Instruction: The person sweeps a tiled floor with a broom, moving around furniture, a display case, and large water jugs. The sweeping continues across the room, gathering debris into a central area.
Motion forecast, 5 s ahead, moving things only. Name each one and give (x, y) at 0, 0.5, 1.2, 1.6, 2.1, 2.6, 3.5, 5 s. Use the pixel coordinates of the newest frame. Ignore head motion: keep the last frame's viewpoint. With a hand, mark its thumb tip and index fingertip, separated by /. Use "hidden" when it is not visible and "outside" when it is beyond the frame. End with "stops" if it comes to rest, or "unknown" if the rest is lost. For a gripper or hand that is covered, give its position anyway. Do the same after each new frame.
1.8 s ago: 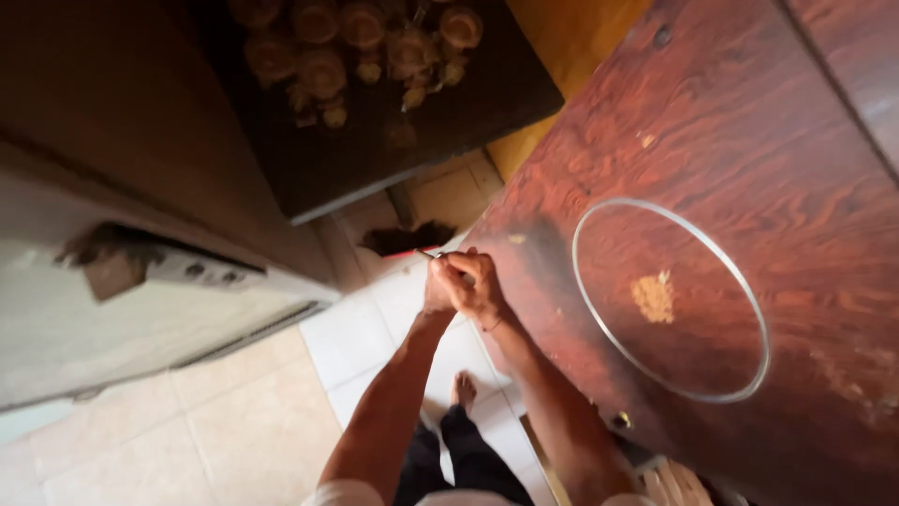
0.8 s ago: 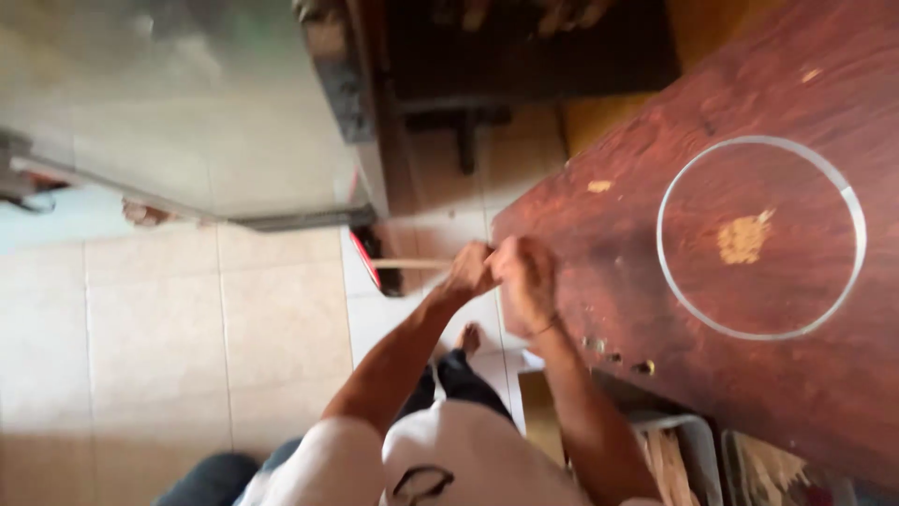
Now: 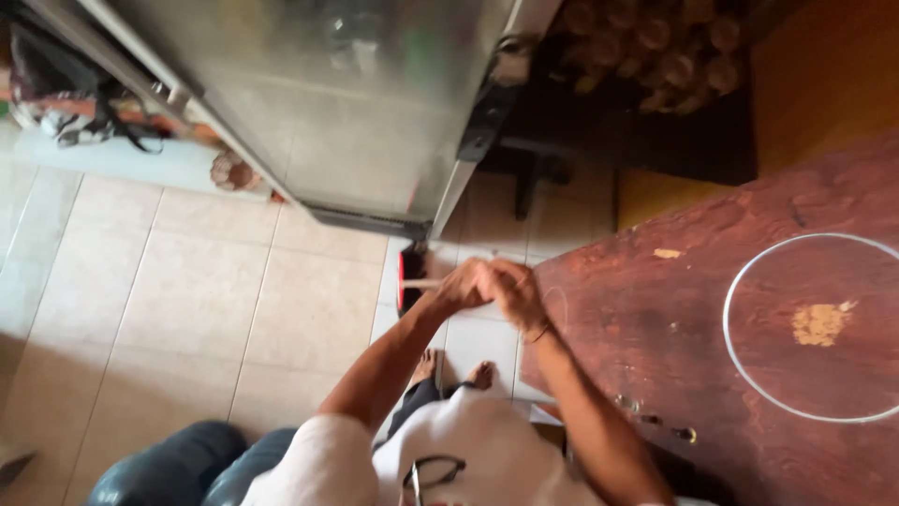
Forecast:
red broom with black bristles: (413, 282) (409, 307) (481, 396) (377, 401) (463, 452) outside outside outside
left hand: (505, 295)/(496, 291) (464, 302)/(455, 296) (499, 320)/(482, 322) (468, 343)/(454, 352) (458, 367)/(447, 365) (411, 352)/(406, 358) (393, 451)/(402, 458) outside
right hand: (484, 274)/(482, 286) (434, 290)/(444, 311) (454, 325)/(468, 328) (459, 366)/(473, 380) (421, 388)/(450, 403) (407, 439)/(448, 434) outside outside

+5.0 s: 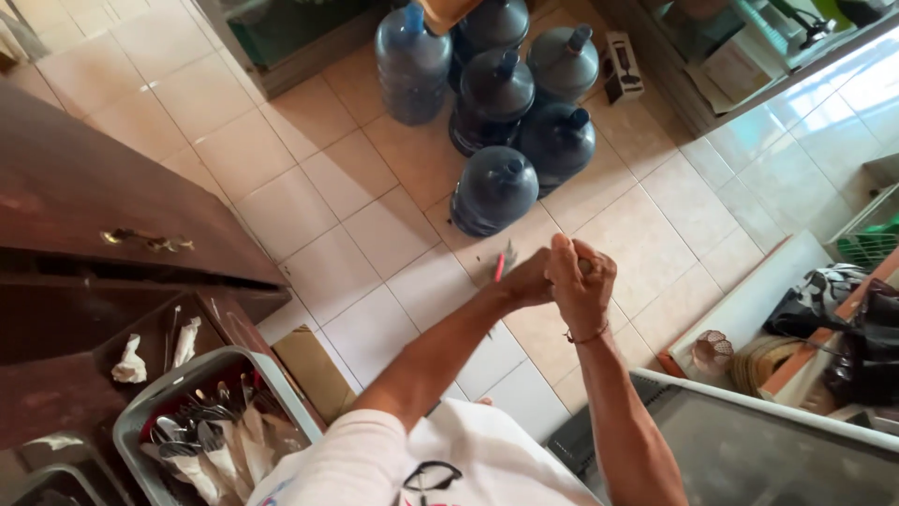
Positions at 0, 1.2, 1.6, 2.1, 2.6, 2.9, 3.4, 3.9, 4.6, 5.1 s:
red broom with black bristles: (501, 267) (324, 140) (358, 77) (313, 31) outside outside outside outside outside outside
left hand: (567, 290)/(559, 290) (436, 172)/(435, 177) (434, 105)/(422, 113) (389, 72)/(389, 59) (354, 12)/(353, 8) (374, 41)/(376, 28) outside outside outside (462, 56)/(451, 56)
right hand: (560, 237)/(548, 276) (415, 115)/(414, 153) (379, 42)/(384, 72) outside/(348, 1) outside outside outside outside outside outside

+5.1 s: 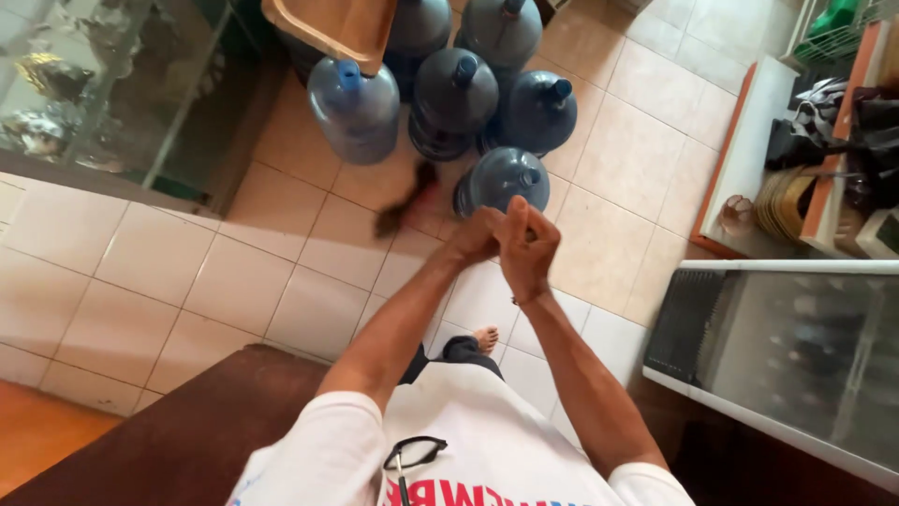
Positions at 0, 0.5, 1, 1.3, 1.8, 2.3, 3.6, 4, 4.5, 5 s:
red broom with black bristles: (416, 204) (450, 202) (614, 264) (585, 278) (605, 258) (554, 251) (458, 232) (392, 215) (423, 208) (491, 212)
large blue water jug: (503, 183) (503, 183) (503, 183) (503, 183) (518, 206) (456, 200) (381, 200) (319, 195) (291, 194) (291, 194)
left hand: (513, 240)/(500, 245) (548, 256)/(543, 256) (637, 307)/(627, 308) (650, 309)/(644, 309) (674, 285)/(655, 294) (627, 272)/(614, 285) (528, 235)/(520, 243) (481, 227)/(481, 233) (520, 221)/(515, 224) (553, 250)/(553, 252)
right hand: (521, 205)/(502, 240) (584, 221)/(568, 261) (629, 279)/(634, 312) (681, 296)/(687, 327) (663, 281)/(659, 307) (649, 273)/(643, 304) (531, 222)/(540, 260) (481, 207)/(481, 244) (518, 192)/(520, 238) (547, 225)/(544, 252)

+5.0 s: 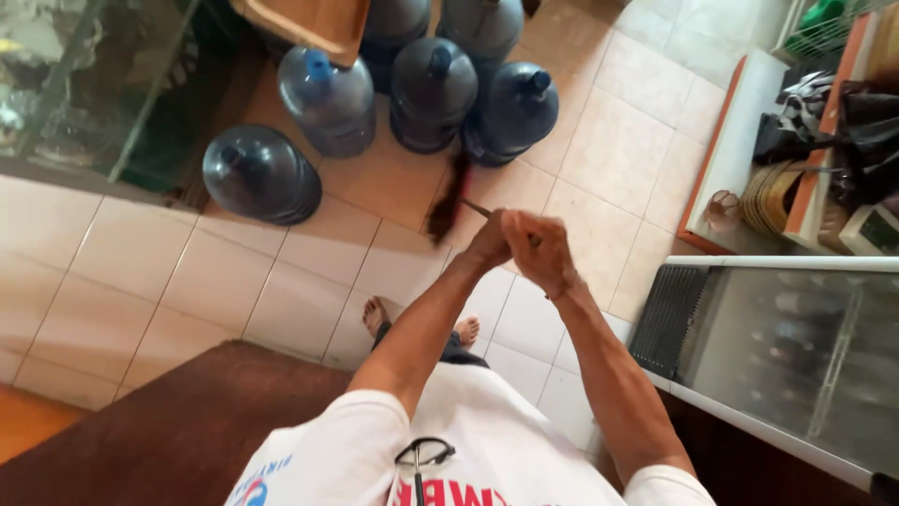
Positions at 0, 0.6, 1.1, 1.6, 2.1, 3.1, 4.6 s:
red broom with black bristles: (461, 200) (457, 237) (523, 229) (555, 236) (543, 290) (623, 286) (617, 342)
left hand: (525, 237)/(525, 239) (557, 257)/(555, 262) (618, 252)/(608, 261) (610, 277)/(604, 276) (640, 303)/(630, 305) (677, 350)/(670, 355) (628, 423)/(615, 406)
right hand: (513, 212)/(511, 239) (567, 226)/(575, 259) (655, 223)/(636, 258) (617, 258)/(619, 289) (670, 275)/(666, 303) (705, 348)/(701, 367) (697, 426)/(682, 452)

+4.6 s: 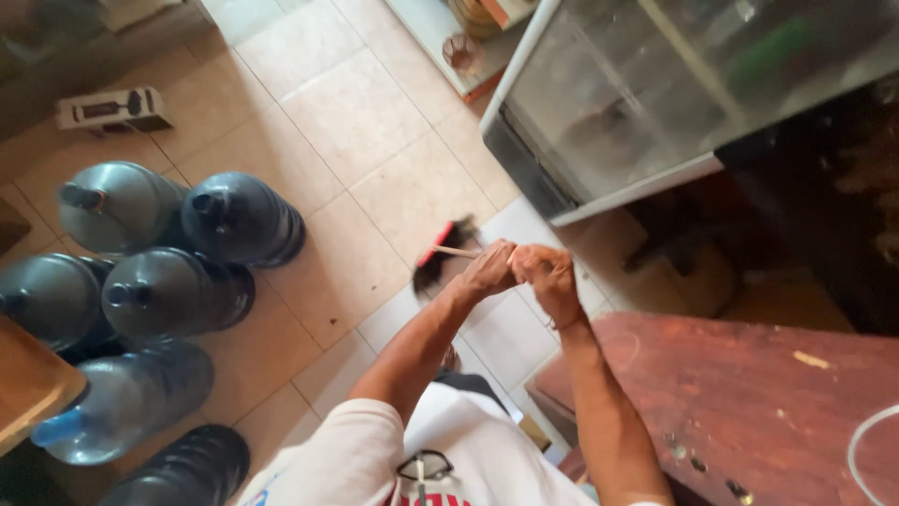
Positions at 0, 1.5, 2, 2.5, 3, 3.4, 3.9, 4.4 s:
red broom with black bristles: (441, 249) (557, 210) (526, 164) (508, 129) (546, 88) (526, 29) (550, 33) (608, 38)
left hand: (528, 264)/(512, 263) (600, 224)/(589, 237) (640, 198)/(634, 195) (587, 173)/(579, 175) (579, 137)/(576, 134) (621, 71)/(606, 75) (608, 70)/(599, 70) (656, 19)/(643, 25)
right hand: (517, 248)/(529, 275) (609, 211)/(613, 239) (683, 150)/(693, 194) (603, 131)/(615, 161) (579, 79)/(573, 96) outside/(650, 33) outside/(654, 15) outside

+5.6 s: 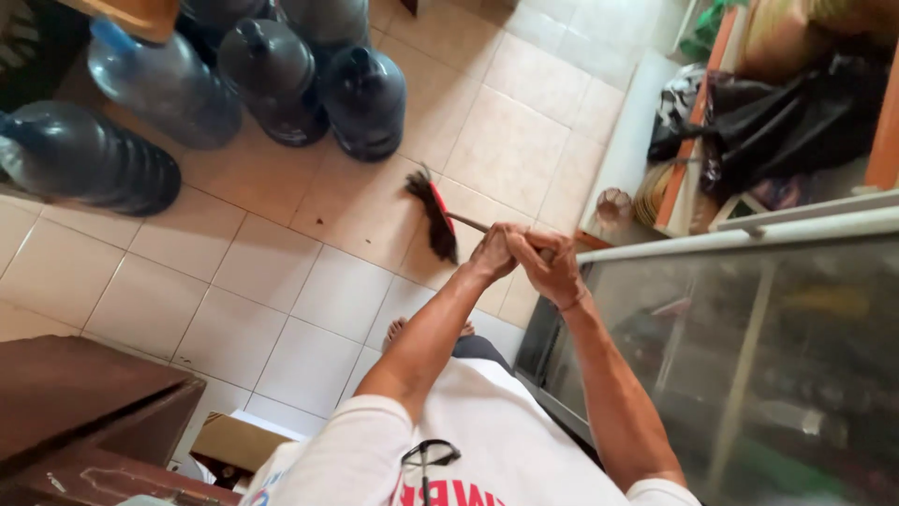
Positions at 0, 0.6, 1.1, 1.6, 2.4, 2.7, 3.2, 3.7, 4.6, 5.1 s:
red broom with black bristles: (445, 214) (320, 216) (279, 145) (384, 26) outside outside outside outside outside (87, 34)
large blue water jug: (364, 101) (364, 101) (364, 101) (364, 101) (364, 101) outside outside outside outside outside
left hand: (538, 232)/(527, 244) (458, 217)/(457, 220) (431, 143)/(427, 154) (466, 48)/(463, 50) outside outside outside outside outside/(154, 16) (236, 24)/(228, 31)
right hand: (519, 234)/(523, 256) (441, 189)/(447, 222) (401, 92)/(416, 133) outside/(444, 29) outside outside outside outside outside outside

